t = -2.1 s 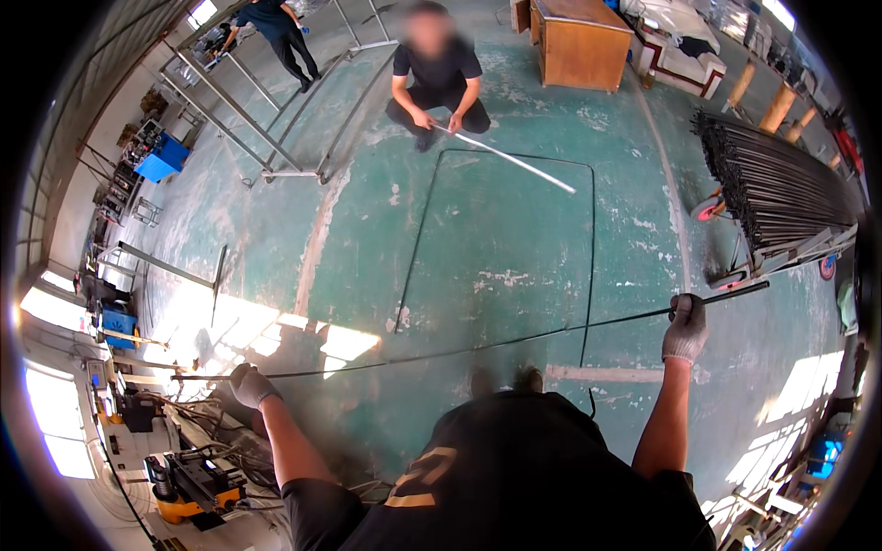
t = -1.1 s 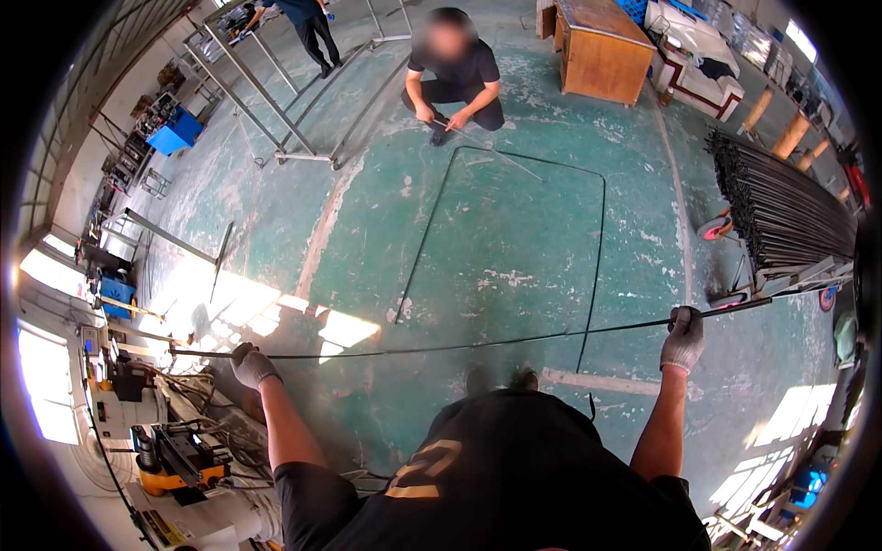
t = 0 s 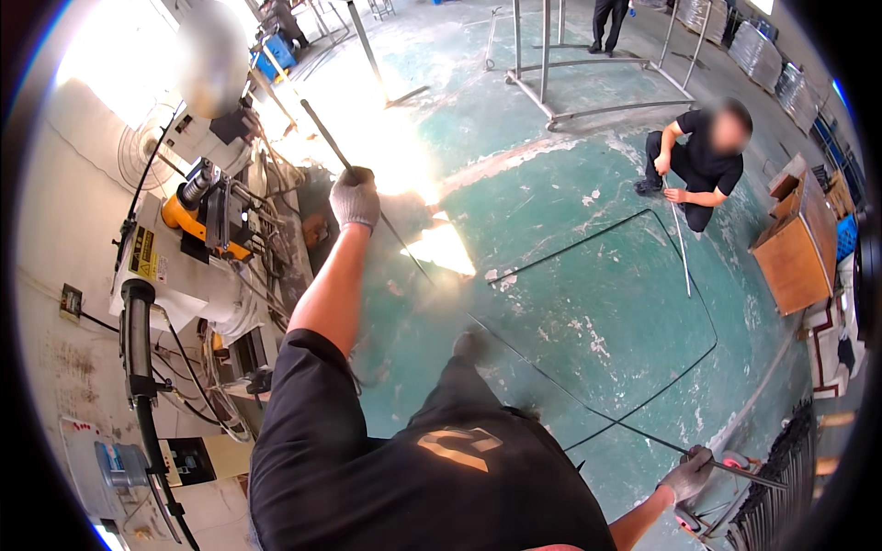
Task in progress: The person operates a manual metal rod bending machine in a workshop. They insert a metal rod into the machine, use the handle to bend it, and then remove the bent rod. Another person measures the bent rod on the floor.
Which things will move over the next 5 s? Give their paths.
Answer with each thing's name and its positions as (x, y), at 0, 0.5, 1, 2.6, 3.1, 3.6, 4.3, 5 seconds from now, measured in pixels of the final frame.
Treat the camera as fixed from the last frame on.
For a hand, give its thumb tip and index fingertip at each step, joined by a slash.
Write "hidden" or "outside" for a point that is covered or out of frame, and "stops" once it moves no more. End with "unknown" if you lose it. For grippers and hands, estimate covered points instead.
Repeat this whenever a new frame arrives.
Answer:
long bent black metal rod: (510, 347) (445, 210) (416, 101) hidden outside outside (325, 14) hidden
left hand: (363, 171)/(366, 176) (317, 126)/(322, 119) (332, 77)/(333, 75) outside outside (339, 29)/(341, 32) (378, 77)/(381, 79) (374, 125)/(379, 129)
right hand: (710, 451)/(697, 450) (691, 301)/(677, 309) (602, 4)/(612, 11) unknown

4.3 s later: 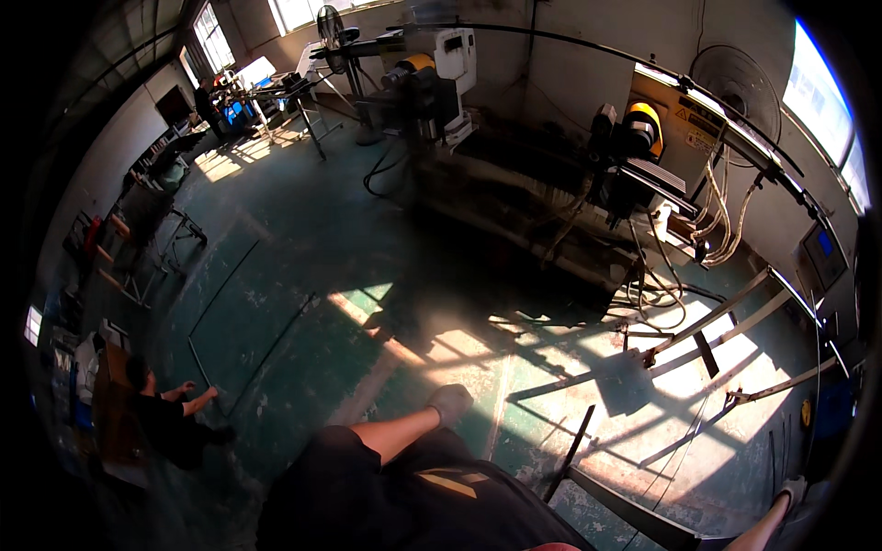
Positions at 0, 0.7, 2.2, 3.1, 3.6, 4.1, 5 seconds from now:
dark combination wrench: hidden hidden hidden hidden (350, 38) (346, 60) (343, 58)
left hand: (481, 403)/(480, 406) (402, 303)/(402, 309) (297, 188)/(298, 194) (292, 152)/(293, 154) (316, 121)/(317, 124) (344, 98)/(346, 101) (375, 110)/(378, 113)

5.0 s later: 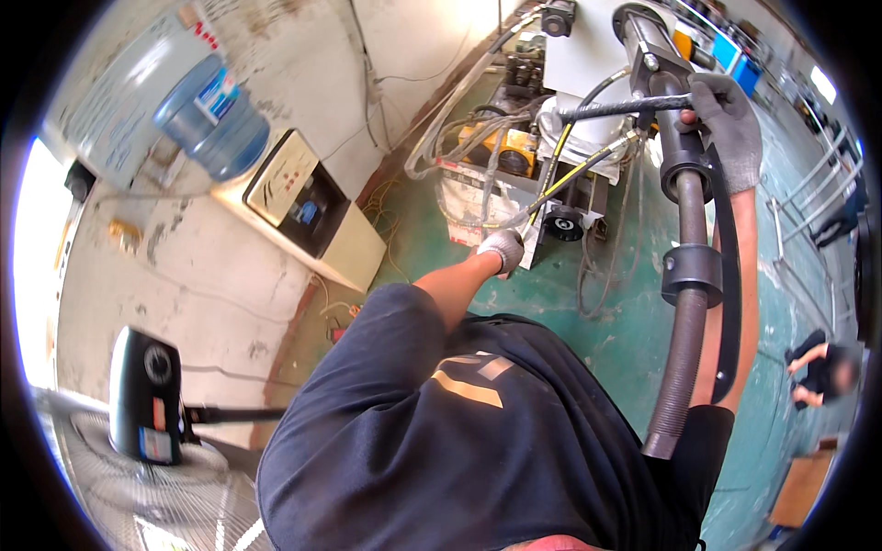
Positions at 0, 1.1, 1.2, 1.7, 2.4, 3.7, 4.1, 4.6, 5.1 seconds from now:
dark combination wrench: (637, 106) (508, 191) (518, 178) (523, 175) (531, 171) (529, 141) (537, 140) (529, 148) (526, 142)
left hand: (519, 247)/(516, 248) (371, 230)/(373, 235) (365, 225)/(367, 231) (366, 187)/(366, 193) (392, 167)/(391, 173) (443, 139)/(443, 143) (525, 140)/(536, 142) (527, 149)/(532, 152) (523, 143)/(526, 145)
right hand: (699, 86)/(696, 81) (503, 205)/(504, 214) (515, 186)/(519, 196) (529, 178)/(536, 187) (527, 176)/(532, 184) (534, 140)/(536, 146) (532, 136)/(540, 142) (520, 146)/(525, 153) (428, 117)/(425, 117)

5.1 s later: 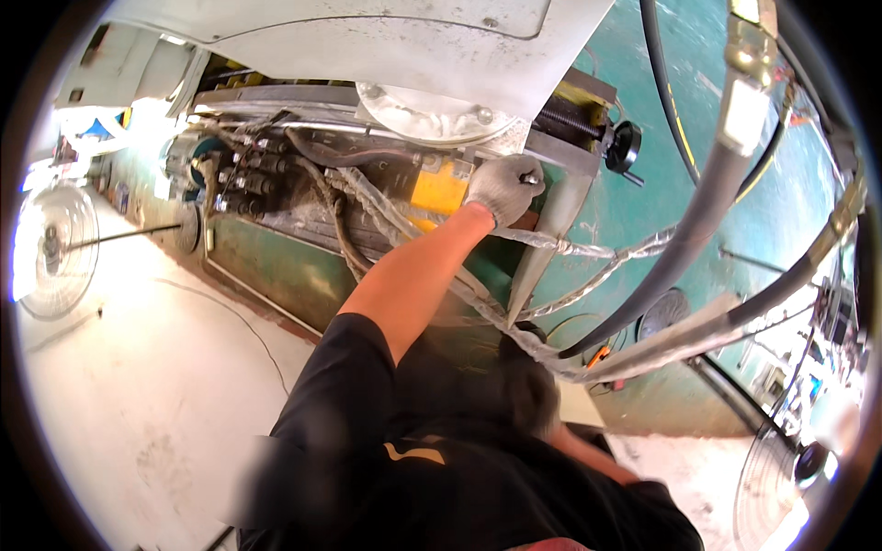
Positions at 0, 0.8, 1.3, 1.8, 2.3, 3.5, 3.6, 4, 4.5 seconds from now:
dark combination wrench: (528, 178) (432, 170) (369, 189) (345, 152) hidden (391, 94) (392, 94) (396, 99) (401, 104)
left hand: (537, 185)/(533, 180) (425, 165)/(423, 161) (345, 185)/(348, 171) (347, 180)/(345, 173) (398, 174)/(398, 167) (364, 110)/(366, 104) (366, 110)/(370, 104) (372, 111)/(375, 106) (364, 121)/(365, 117)
right hand: (519, 373)/(513, 377) (450, 156)/(447, 165) (384, 165)/(377, 175) (369, 138)/(353, 140) (384, 160)/(388, 153) (393, 135)/(396, 135) (390, 137)/(395, 134) (411, 133)/(416, 131) (399, 131)/(407, 117)

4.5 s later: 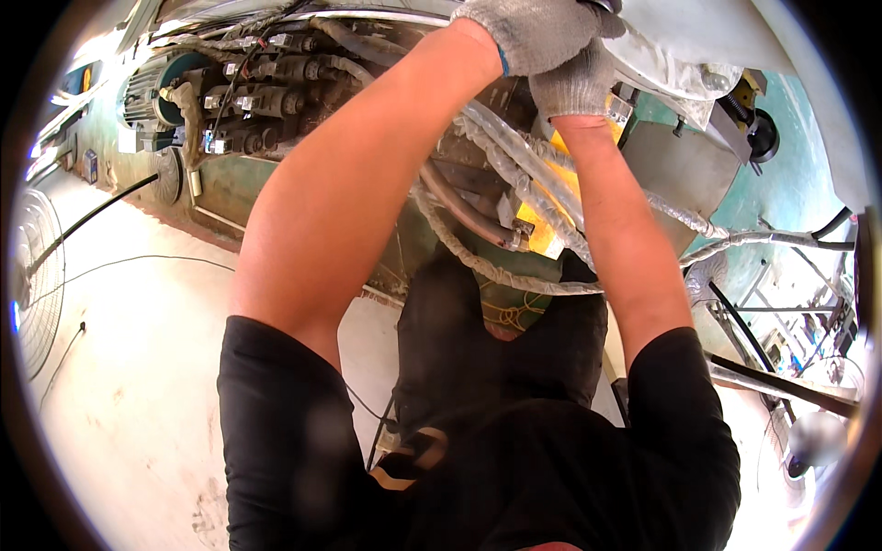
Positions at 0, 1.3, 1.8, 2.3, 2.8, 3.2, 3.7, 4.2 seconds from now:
dark combination wrench: (606, 7) hidden (599, 19) (578, 36) (565, 25) (570, 34) outside (387, 10)
left hand: (611, 21)/(604, 12) (395, 62)/(394, 57) (452, 279)/(449, 273) (457, 287)/(455, 279) (453, 278)/(452, 272) (451, 276)/(449, 268) (449, 270)/(447, 264) (457, 271)/(454, 264)
right hand: (543, 34)/(554, 18) (404, 22)/(407, 14) outside/(593, 8) (630, 25)/(574, 27) (604, 1)/(557, 15) (618, 15)/(573, 33) outside (394, 8)/(409, 16)

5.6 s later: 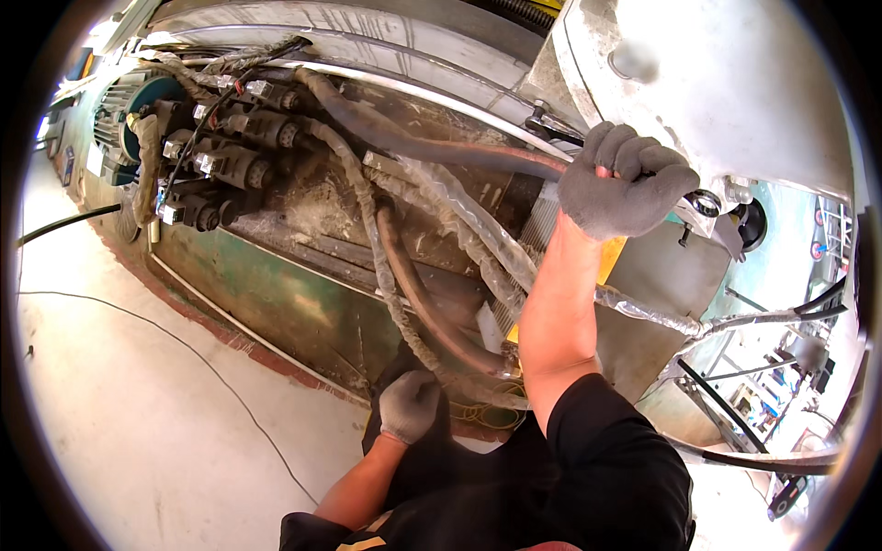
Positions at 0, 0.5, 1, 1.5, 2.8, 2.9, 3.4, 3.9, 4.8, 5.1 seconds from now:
dark combination wrench: (617, 163) (685, 232) (713, 270) (710, 267) (623, 219) (628, 259) (731, 519) (814, 458) (819, 357) (837, 305)
left hand: (433, 384)/(433, 380) (438, 381)/(435, 377) (448, 383)/(445, 378) (454, 383)/(453, 381) (441, 387)/(438, 386) (446, 397)/(444, 394) (667, 519)/(672, 508) (795, 490)/(793, 486) (812, 381)/(806, 380) (830, 331)/(826, 329)
right hand: (684, 160)/(645, 171) (620, 182)/(602, 199) (751, 282)/(733, 299) (744, 277)/(727, 293) (623, 213)/(626, 214) (632, 269)/(634, 265) unknown

